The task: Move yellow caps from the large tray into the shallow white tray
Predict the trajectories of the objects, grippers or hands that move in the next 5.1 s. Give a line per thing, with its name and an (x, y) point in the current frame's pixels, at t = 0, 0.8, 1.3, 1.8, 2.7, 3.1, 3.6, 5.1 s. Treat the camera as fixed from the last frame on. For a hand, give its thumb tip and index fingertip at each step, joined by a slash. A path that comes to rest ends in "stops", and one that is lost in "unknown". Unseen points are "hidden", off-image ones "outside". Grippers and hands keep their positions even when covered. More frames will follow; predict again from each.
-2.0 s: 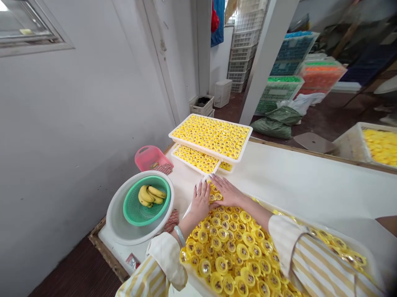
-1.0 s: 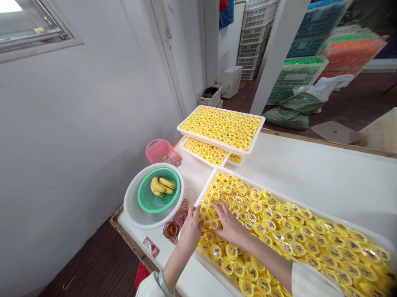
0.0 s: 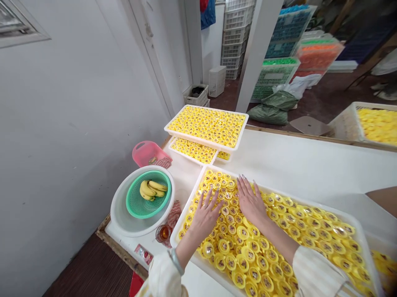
left hand: (218, 211)/(225, 200) outside outside/(385, 288) outside outside outside outside outside
right hand: (242, 196)/(239, 177) outside outside/(388, 295) outside outside outside outside unknown

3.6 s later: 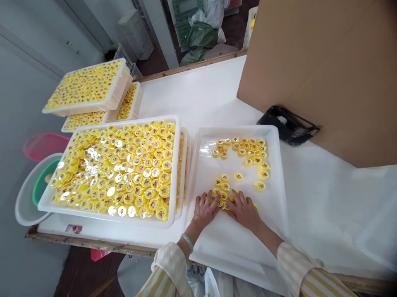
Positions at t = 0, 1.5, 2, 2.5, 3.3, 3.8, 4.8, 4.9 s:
handful of yellow caps: (224, 200) hidden hidden (84, 159) (80, 170) hidden hidden hidden
left hand: (218, 206)/(219, 195) (217, 223)/(211, 214) (47, 201)/(49, 194) (73, 192)/(73, 184) (47, 206)/(48, 200) (69, 203)/(64, 188) (194, 254)/(200, 247) (218, 232)/(220, 213)

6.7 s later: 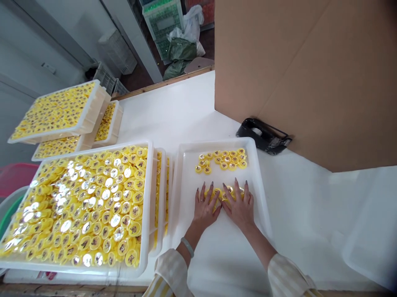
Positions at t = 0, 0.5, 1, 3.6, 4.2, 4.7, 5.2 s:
handful of yellow caps: (211, 196) (213, 202) (206, 205) (0, 223) hidden hidden hidden
handful of yellow caps: (233, 194) (234, 203) (234, 211) outside (26, 207) hidden hidden
left hand: (219, 204)/(219, 190) (220, 211)/(221, 197) (213, 215)/(214, 202) (43, 216)/(36, 201) (6, 236)/outside (31, 221)/(27, 205) (69, 193)/(67, 179)
right hand: (223, 199)/(224, 186) (226, 207)/(228, 197) (230, 214)/(231, 204) (36, 217)/(35, 196) (67, 210)/(58, 208) (45, 204)/(41, 201) (174, 168)/(187, 160)

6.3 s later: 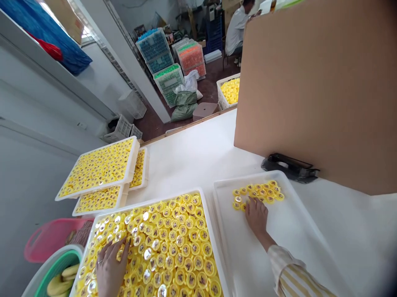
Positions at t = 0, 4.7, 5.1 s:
small cluster of yellow caps: (243, 202) (237, 215) (248, 225)
left hand: (126, 245)/(125, 240) (135, 220)/(138, 213) (131, 224)/(131, 216)
right hand: (247, 202)/(249, 196) (239, 223)/(231, 218) (248, 228)/(242, 222)

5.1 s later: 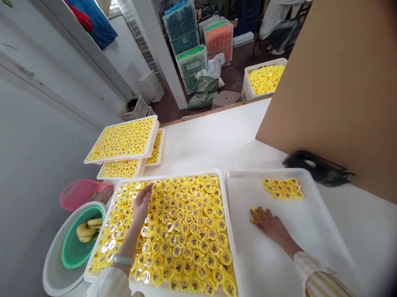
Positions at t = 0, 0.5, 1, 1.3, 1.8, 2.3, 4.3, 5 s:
yellow cap: hidden hidden hidden hidden hidden hidden (270, 254) outside
small cluster of yellow caps: (256, 215) (257, 219) (259, 222) stops
left hand: (152, 191)/(151, 186) (152, 185)/(155, 183) (106, 220)/(111, 213) (103, 240)/(108, 230) (132, 284)/(138, 263) outside/(137, 285) (278, 258)/(267, 247) unknown

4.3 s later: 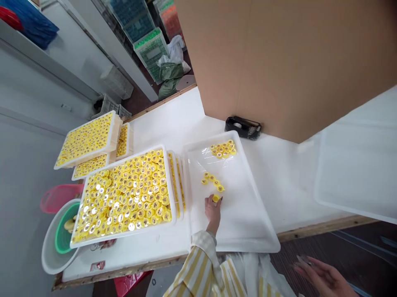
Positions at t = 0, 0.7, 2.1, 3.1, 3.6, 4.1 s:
yellow cap: (215, 198) (216, 263) outside outside (140, 281) outside
yellow cap: (221, 189) (221, 189) (221, 189) (221, 189) (212, 206) (166, 290)
left hand: (219, 199)/(214, 195) (231, 285)/(222, 246) unknown

